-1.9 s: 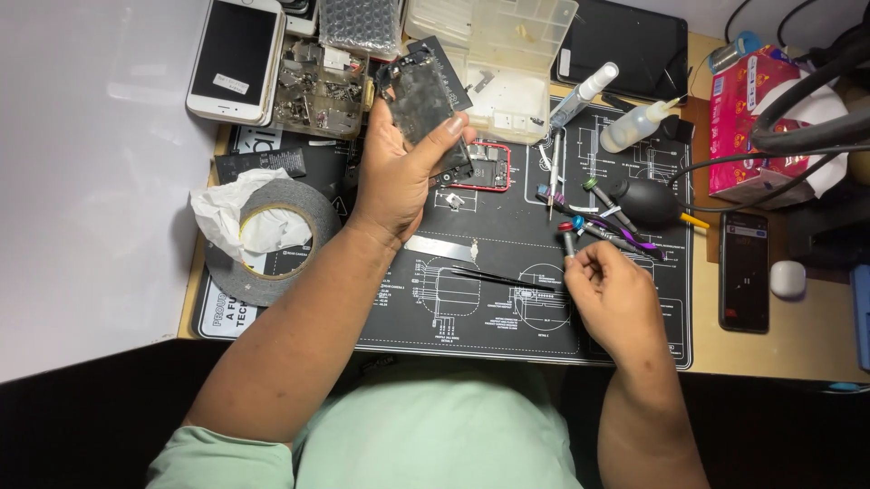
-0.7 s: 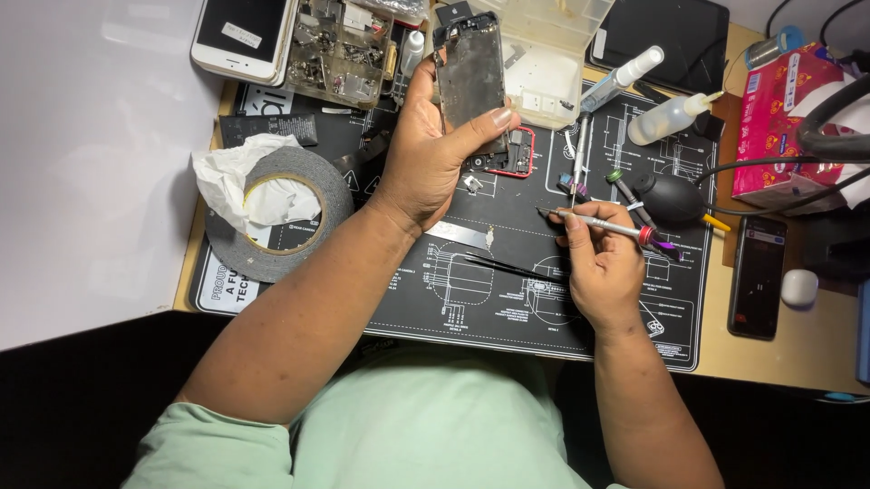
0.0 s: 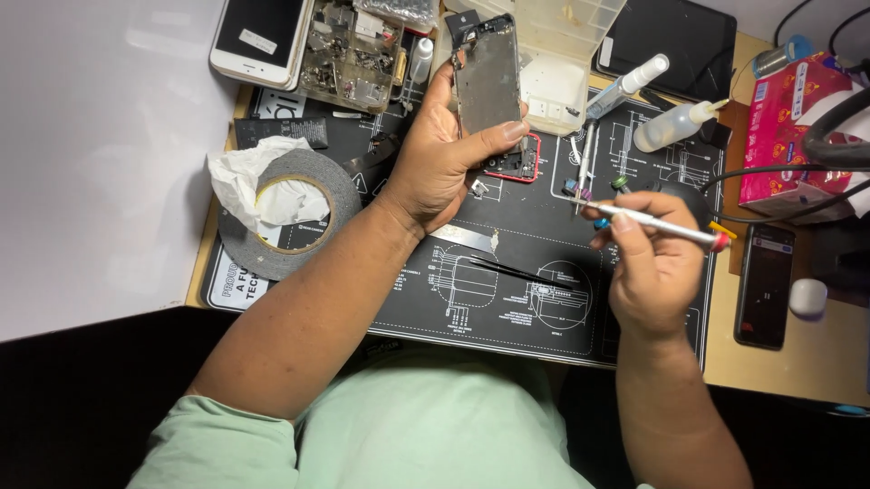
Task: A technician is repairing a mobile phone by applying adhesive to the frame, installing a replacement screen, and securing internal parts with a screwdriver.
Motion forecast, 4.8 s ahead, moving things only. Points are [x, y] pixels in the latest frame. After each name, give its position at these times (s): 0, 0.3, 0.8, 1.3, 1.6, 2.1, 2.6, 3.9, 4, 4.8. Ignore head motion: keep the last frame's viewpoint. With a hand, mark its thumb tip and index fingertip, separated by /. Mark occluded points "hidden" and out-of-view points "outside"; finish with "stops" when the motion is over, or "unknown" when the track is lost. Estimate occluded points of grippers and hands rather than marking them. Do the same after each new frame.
phone screen assembly with metal backplate: [488, 90] [474, 75] [494, 89] [509, 92] [515, 119] [513, 121] [512, 122] [525, 134] [520, 136] [500, 116]
silver screwdriver with red cap: [650, 221] [653, 136] [626, 206] [609, 214] [627, 208] [606, 204] [605, 202] [651, 178] [650, 176] [624, 169]
left hand: [519, 132]/[483, 51] [495, 116]/[485, 59] [505, 120]/[506, 99] [523, 126]/[510, 117] [523, 131]/[517, 119] [528, 121]/[502, 139] [529, 123]/[518, 123] [552, 142]/[537, 126] [543, 148]/[539, 120] [524, 135]/[518, 92]
right hand: [620, 214]/[622, 203] [605, 130]/[618, 112] [588, 192]/[595, 181] [568, 198]/[576, 188] [592, 190]/[599, 182] [569, 187]/[577, 177] [567, 184]/[575, 174] [584, 167]/[629, 142] [588, 163]/[805, 168] [610, 165]/[609, 173]

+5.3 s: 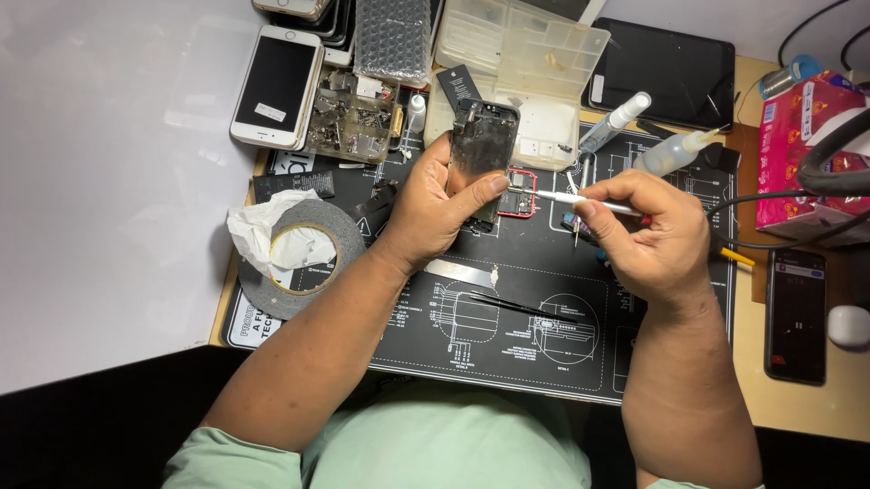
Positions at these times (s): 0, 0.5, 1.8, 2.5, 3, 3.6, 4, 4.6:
phone screen assembly with metal backplate: [480, 164] [462, 131] [455, 183] [489, 219] stops
silver screwdriver with red cap: [601, 205] [591, 246] [604, 203] [604, 228] [601, 230] [603, 236] stops
left hand: [506, 177]/[496, 142] [485, 165]/[467, 112] [462, 139]/[469, 148] [506, 184]/[524, 197] [504, 179]/[521, 207] [494, 182]/[513, 189] [513, 217]/[504, 215] [516, 221]/[515, 193]
right hand: [581, 195]/[581, 197] [577, 251]/[580, 251] [574, 212]/[572, 197] [585, 234]/[593, 215] [582, 236]/[590, 216] [584, 243]/[593, 220] stops

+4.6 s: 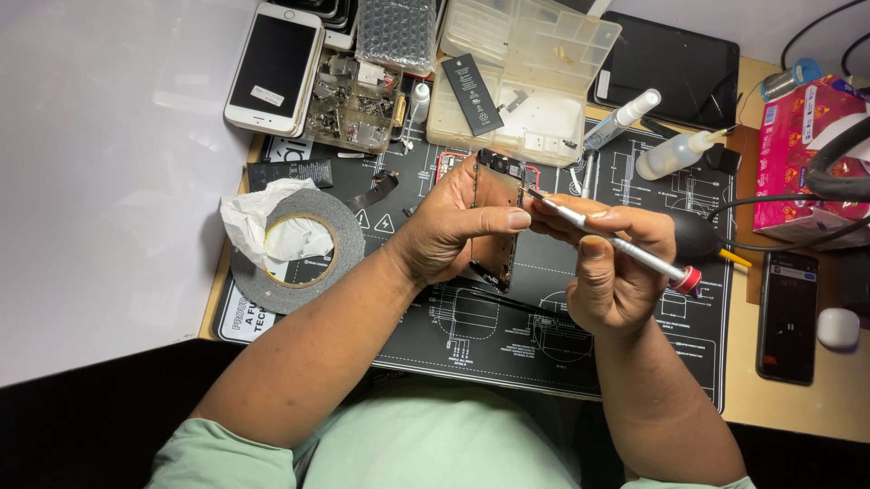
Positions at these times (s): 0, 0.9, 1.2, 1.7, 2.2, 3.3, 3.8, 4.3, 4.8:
phone screen assembly with metal backplate: [496, 219] [499, 211] [502, 213] [494, 203] [484, 191] [472, 181] [479, 192] stops
silver screwdriver with red cap: [614, 238] [618, 228] [632, 220] [625, 197] [601, 194] [687, 218] [620, 203] stops
left hand: [524, 218]/[523, 189] [518, 221]/[506, 184] [540, 223]/[519, 185] [531, 212]/[513, 153] [521, 198]/[496, 143] [509, 181]/[486, 133] [514, 192]/[486, 162] [518, 199]/[502, 157] [518, 202]/[502, 153]
right hand: [593, 245]/[602, 223] [582, 221]/[585, 208] [600, 218]/[612, 203] [614, 195]/[679, 187] [625, 188]/[604, 187] [720, 201]/[692, 241] [646, 191]/[640, 225] [631, 203]/[642, 202] [640, 199]/[638, 201]

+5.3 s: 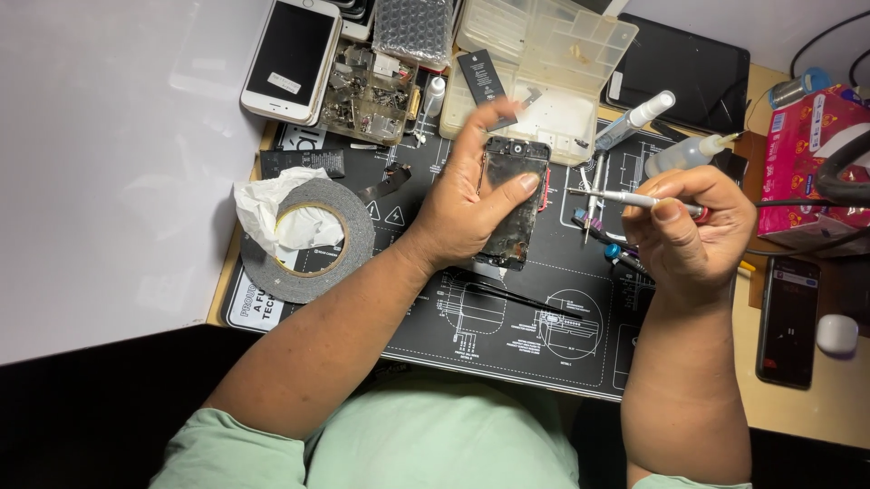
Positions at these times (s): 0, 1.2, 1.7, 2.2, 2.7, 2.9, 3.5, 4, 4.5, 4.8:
phone screen assembly with metal backplate: [511, 201] [539, 369] [534, 375] [545, 339] [552, 324] [557, 319] [539, 275] [532, 282] [480, 181] [458, 143]
silver screwdriver with red cap: [642, 201] [705, 181] [621, 204] [623, 209] [622, 206] [622, 206] [641, 199] [638, 219] [633, 213] [617, 221]
left hand: [528, 180]/[519, 110] [568, 373]/[572, 379] [580, 394]/[573, 395] [590, 342]/[592, 342] [602, 317]/[600, 320] [602, 310]/[606, 307] [572, 279]/[573, 261] [569, 296]/[586, 264] [504, 172]/[499, 121] [473, 118]/[470, 102]
right hand: [660, 202]/[655, 201] [686, 193]/[715, 162] [585, 211]/[597, 201] [588, 213]/[599, 201] [588, 207]/[596, 198] [588, 206]/[594, 198] [603, 197]/[608, 190] [606, 218]/[603, 208] [599, 227]/[599, 218] [588, 239]/[588, 234]

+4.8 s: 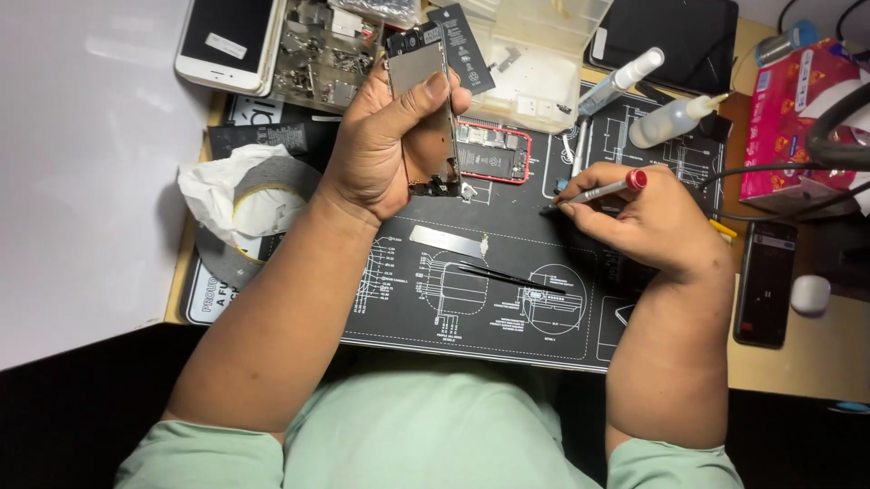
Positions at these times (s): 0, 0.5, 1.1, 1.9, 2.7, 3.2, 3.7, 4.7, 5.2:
phone screen assembly with metal backplate: [424, 111] [437, 125] [443, 132] [491, 181] [496, 192] [495, 192] [495, 192] [498, 185] [475, 165]
silver screwdriver with red cap: [598, 192] [593, 191] [590, 191] [613, 149] [605, 150] [608, 152] [610, 153] [639, 170] [604, 147]
left hand: [439, 82]/[435, 63] [455, 96]/[449, 85] [463, 113]/[460, 81] [509, 147]/[514, 110] [517, 156]/[524, 121] [517, 151]/[528, 120] [518, 157]/[526, 124] [524, 162]/[519, 129] [496, 136]/[490, 104]
right hand: [568, 212]/[568, 206] [561, 207]/[558, 201] [561, 208]/[558, 200] [613, 146]/[593, 139] [601, 148]/[584, 139] [601, 151]/[588, 138] [605, 152]/[592, 139] [577, 161]/[604, 141] [628, 148]/[636, 148]

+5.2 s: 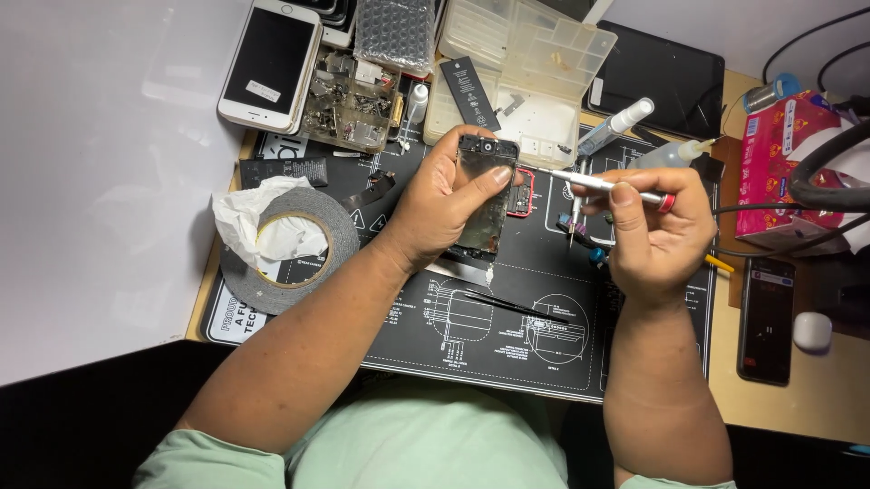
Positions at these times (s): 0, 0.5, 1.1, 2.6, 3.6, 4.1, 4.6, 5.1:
phone screen assembly with metal backplate: [483, 198] [488, 203] [486, 204] [458, 132] [471, 139] [474, 142] [493, 156] [523, 207]
silver screwdriver with red cap: [601, 185] [610, 194] [604, 196] [607, 222] [610, 217] [648, 218] [661, 211] [616, 215]
left hand: [502, 173]/[497, 145] [510, 186]/[503, 155] [510, 188]/[505, 154] [485, 153]/[459, 92] [502, 173]/[479, 96] [507, 177]/[483, 101] [482, 148]/[509, 122] [507, 193]/[533, 184]
right hand: [623, 186]/[630, 186] [612, 200]/[627, 187] [600, 193]/[606, 195] [580, 240]/[583, 232] [580, 230]/[579, 217] [608, 221]/[619, 209] [620, 207]/[635, 201] [579, 200]/[593, 202]

